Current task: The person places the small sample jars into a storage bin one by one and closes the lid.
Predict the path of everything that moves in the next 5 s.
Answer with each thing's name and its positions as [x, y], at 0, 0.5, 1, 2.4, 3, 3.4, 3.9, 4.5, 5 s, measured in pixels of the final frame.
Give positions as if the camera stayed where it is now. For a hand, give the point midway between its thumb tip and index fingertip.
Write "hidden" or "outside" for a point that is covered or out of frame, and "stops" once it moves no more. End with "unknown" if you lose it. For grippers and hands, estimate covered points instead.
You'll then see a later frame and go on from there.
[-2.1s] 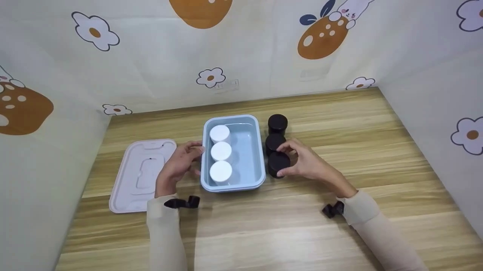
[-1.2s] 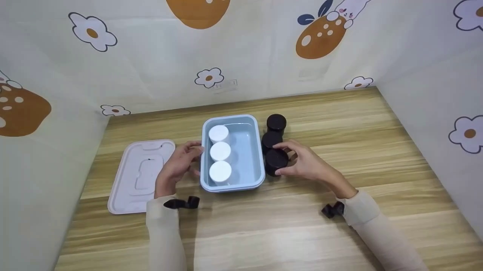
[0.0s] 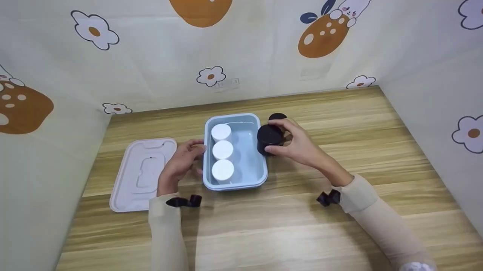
black jar: [269, 139] [256, 129] [244, 126] [240, 131] [243, 131] stops
right hand: [265, 138] [251, 129] [239, 127] [241, 133] [236, 133] [245, 128] [261, 120] [279, 117] [279, 125]

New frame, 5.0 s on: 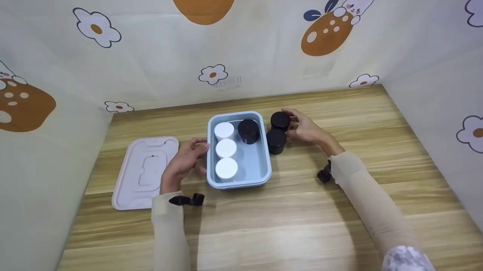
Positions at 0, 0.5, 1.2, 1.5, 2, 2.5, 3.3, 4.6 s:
black jar: [281, 120] [280, 121] [284, 118] [286, 116] [287, 109] [278, 110] [257, 121] [247, 145]
right hand: [281, 124] [278, 124] [281, 120] [283, 117] [282, 110] [273, 110] [252, 121] [242, 147]

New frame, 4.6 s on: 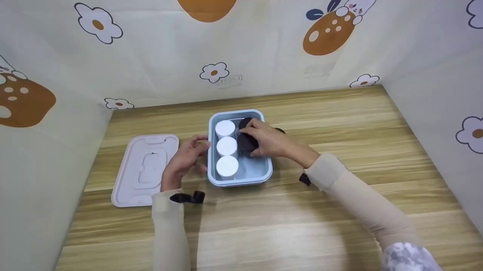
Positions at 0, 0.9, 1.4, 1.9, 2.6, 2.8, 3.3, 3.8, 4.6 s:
right hand: [242, 145] [244, 149] [241, 143] [254, 141] [283, 135] [283, 133] [276, 136] [272, 139] [276, 134]

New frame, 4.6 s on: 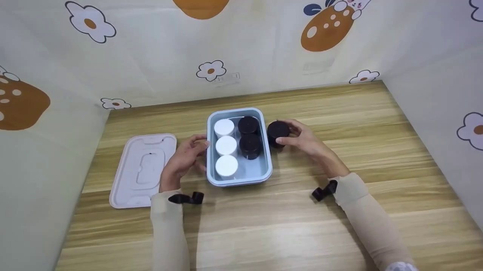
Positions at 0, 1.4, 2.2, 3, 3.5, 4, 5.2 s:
black jar: [278, 133] [260, 142] [250, 155] [250, 161] stops
left hand: [206, 143] [206, 142] [207, 142] [206, 142] [207, 142] [203, 140] [123, 160]
right hand: [275, 133] [256, 141] [244, 156] [244, 165] [244, 166] [236, 161] [180, 181]

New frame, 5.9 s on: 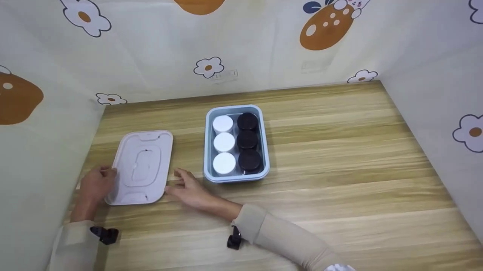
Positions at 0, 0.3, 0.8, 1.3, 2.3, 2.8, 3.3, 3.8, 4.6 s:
white plastic bin lid: [141, 166] [142, 168] [142, 167] [144, 162] [151, 143] [155, 138] [177, 141] [195, 138] [231, 137]
left hand: [109, 170] [110, 174] [106, 176] [107, 166] [125, 156] [159, 159] [191, 162] [158, 153] [192, 151]
right hand: [167, 180] [163, 184] [163, 185] [170, 182] [144, 148] [150, 142] [178, 136] [215, 128] [253, 128]

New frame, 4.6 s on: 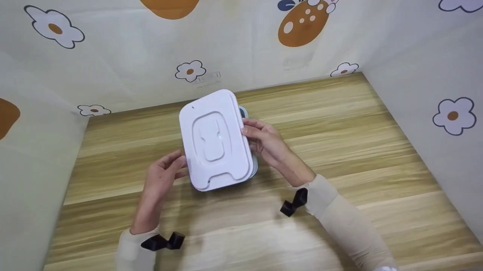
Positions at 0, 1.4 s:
left hand: [179, 157] [192, 156]

